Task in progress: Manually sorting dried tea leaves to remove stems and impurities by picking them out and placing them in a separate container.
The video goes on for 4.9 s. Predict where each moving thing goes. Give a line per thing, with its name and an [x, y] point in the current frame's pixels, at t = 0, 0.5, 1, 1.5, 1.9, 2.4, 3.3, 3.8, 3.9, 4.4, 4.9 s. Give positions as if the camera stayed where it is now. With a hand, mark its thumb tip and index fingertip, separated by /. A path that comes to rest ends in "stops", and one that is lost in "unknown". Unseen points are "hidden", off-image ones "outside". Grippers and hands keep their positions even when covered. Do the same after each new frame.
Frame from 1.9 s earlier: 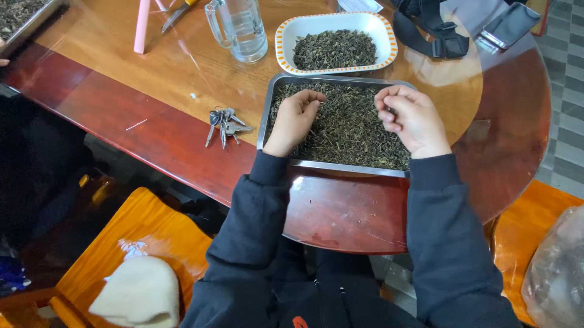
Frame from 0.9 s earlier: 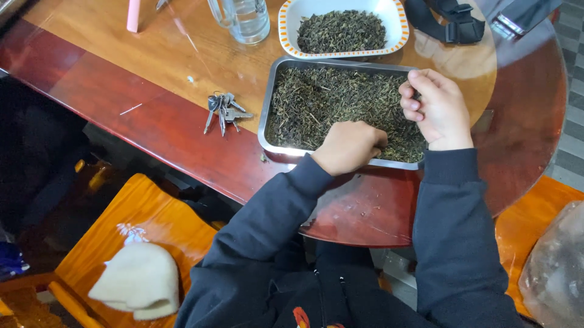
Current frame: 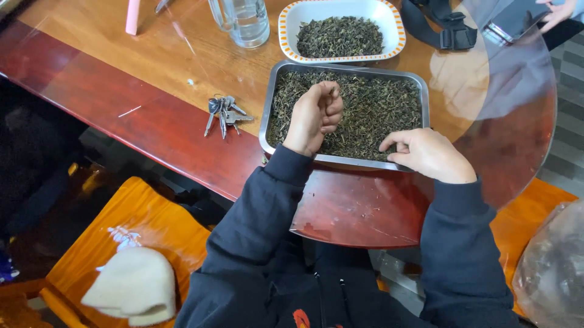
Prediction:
small handful of tea stems and leaves: [415, 123] [416, 136] hidden hidden hidden hidden [373, 100] hidden hidden hidden hidden
left hand: [331, 87]/[335, 93] [326, 77]/[329, 93] [308, 70]/[313, 87] [276, 91]/[283, 89] [281, 97]/[287, 94] [285, 81]/[295, 68] [304, 101]/[306, 99] [307, 77]/[310, 78] [302, 74]/[304, 76] [305, 71]/[313, 67] [313, 80]/[311, 87]
right hand: [391, 157]/[386, 152] [409, 125]/[407, 120] [389, 162]/[383, 157] [382, 136]/[380, 134] [354, 101]/[350, 103] [321, 108]/[320, 105] [366, 77]/[365, 84] [326, 103]/[322, 98] [325, 109]/[320, 104] [324, 114]/[323, 111] [345, 97]/[345, 95]

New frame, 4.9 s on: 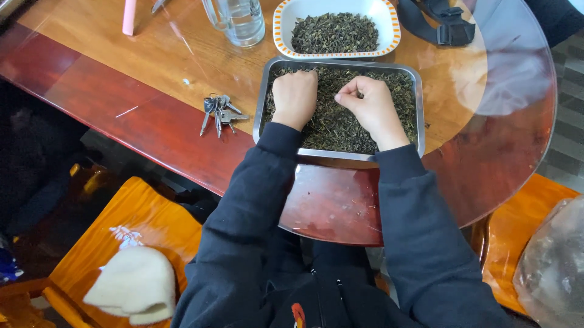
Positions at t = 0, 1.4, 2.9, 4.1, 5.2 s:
left hand: [308, 79]/[306, 87] [316, 79]/[321, 85] [300, 73]/[292, 76] [294, 76]/[297, 75] [286, 77]/[288, 91]
right hand: [339, 96]/[339, 95] [360, 79]/[355, 78] [336, 97]/[332, 101] [320, 103]/[317, 101] [301, 124]/[298, 124]

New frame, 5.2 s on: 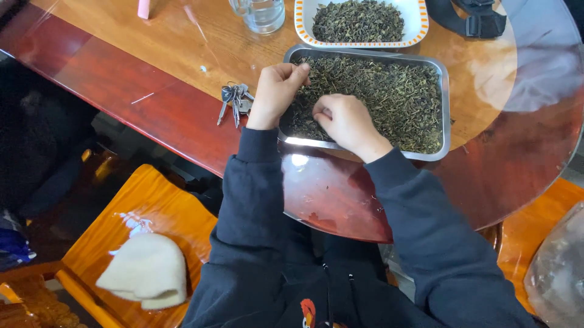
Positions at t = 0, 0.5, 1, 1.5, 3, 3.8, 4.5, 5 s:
small handful of tea stems and leaves: hidden hidden [375, 93] hidden [390, 91] hidden hidden hidden
left hand: [306, 65]/[307, 80] [304, 79]/[307, 81] [305, 117]/[311, 112] [306, 103]/[310, 105] [312, 83]/[322, 82] [317, 85]/[318, 86] [320, 88]/[322, 89] [313, 84]/[313, 88]
right hand: [318, 115]/[315, 115] [314, 123]/[311, 121] [371, 78]/[369, 77] [346, 96]/[345, 96] [384, 80]/[380, 75] [356, 86]/[353, 83] [346, 89]/[344, 93] [346, 127]/[350, 122]

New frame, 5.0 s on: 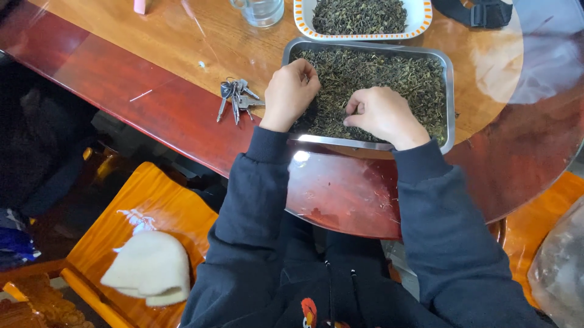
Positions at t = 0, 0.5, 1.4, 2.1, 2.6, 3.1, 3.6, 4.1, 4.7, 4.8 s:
small handful of tea stems and leaves: hidden hidden [394, 82] hidden hidden [385, 84] [397, 56] hidden hidden hidden
left hand: [313, 79]/[313, 83] [321, 90]/[326, 89] [312, 96]/[314, 98] [306, 82]/[308, 89] [313, 76]/[314, 83] [308, 91]/[323, 84] [296, 69]/[294, 73] [301, 65]/[301, 77] outside outside
right hand: [346, 122]/[351, 117] [374, 86]/[370, 86] [390, 71]/[385, 67] [329, 94]/[326, 89] [333, 91]/[332, 89] [380, 74]/[383, 67] [399, 35]/[393, 38] outside [454, 62]/[452, 57] [456, 61]/[453, 57]

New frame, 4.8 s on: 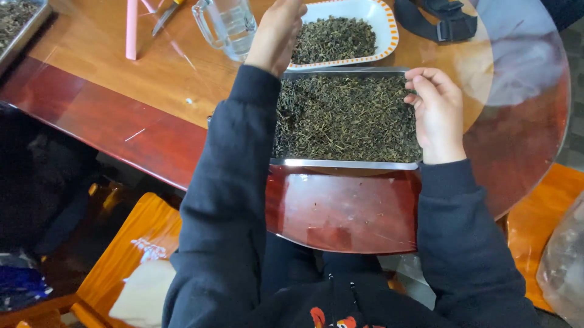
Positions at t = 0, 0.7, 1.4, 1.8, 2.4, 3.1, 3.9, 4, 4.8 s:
left hand: outside [284, 125]/[292, 100] [326, 105]/[337, 93] [282, 100]/[296, 94] [262, 95]/[276, 79] [287, 94]/[298, 88] [312, 114]/[322, 83] [317, 116]/[336, 83] [311, 104]/[315, 99]
right hand: [416, 80]/[411, 77] [390, 87]/[385, 86] [376, 98]/[368, 99] [366, 102]/[360, 101] [305, 149]/[292, 146] [374, 90]/[363, 89] [395, 83]/[386, 83] [402, 83]/[394, 81] [380, 87]/[371, 87]

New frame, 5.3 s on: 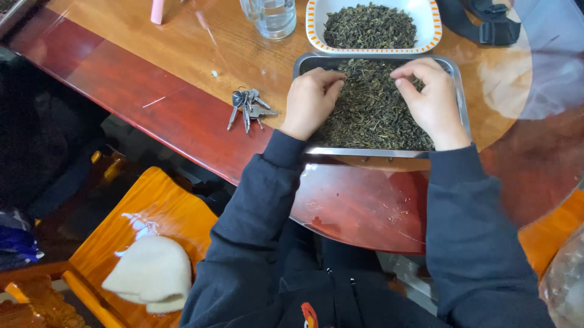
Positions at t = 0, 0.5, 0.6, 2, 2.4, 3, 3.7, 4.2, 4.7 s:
left hand: [339, 83]/[344, 77] [311, 59]/[319, 62] [305, 65]/[318, 62] [317, 113]/[318, 105] [321, 104]/[319, 104] [327, 66]/[326, 72] [376, 104]/[362, 105] [347, 84]/[349, 85] [332, 78]/[341, 84]
right hand: [401, 79]/[393, 77] [378, 78]/[379, 81] [390, 76]/[390, 75] [418, 78]/[417, 70] [418, 76]/[413, 73] [392, 90]/[392, 89] [429, 72]/[433, 69] [407, 66]/[402, 66] [392, 78]/[397, 86]

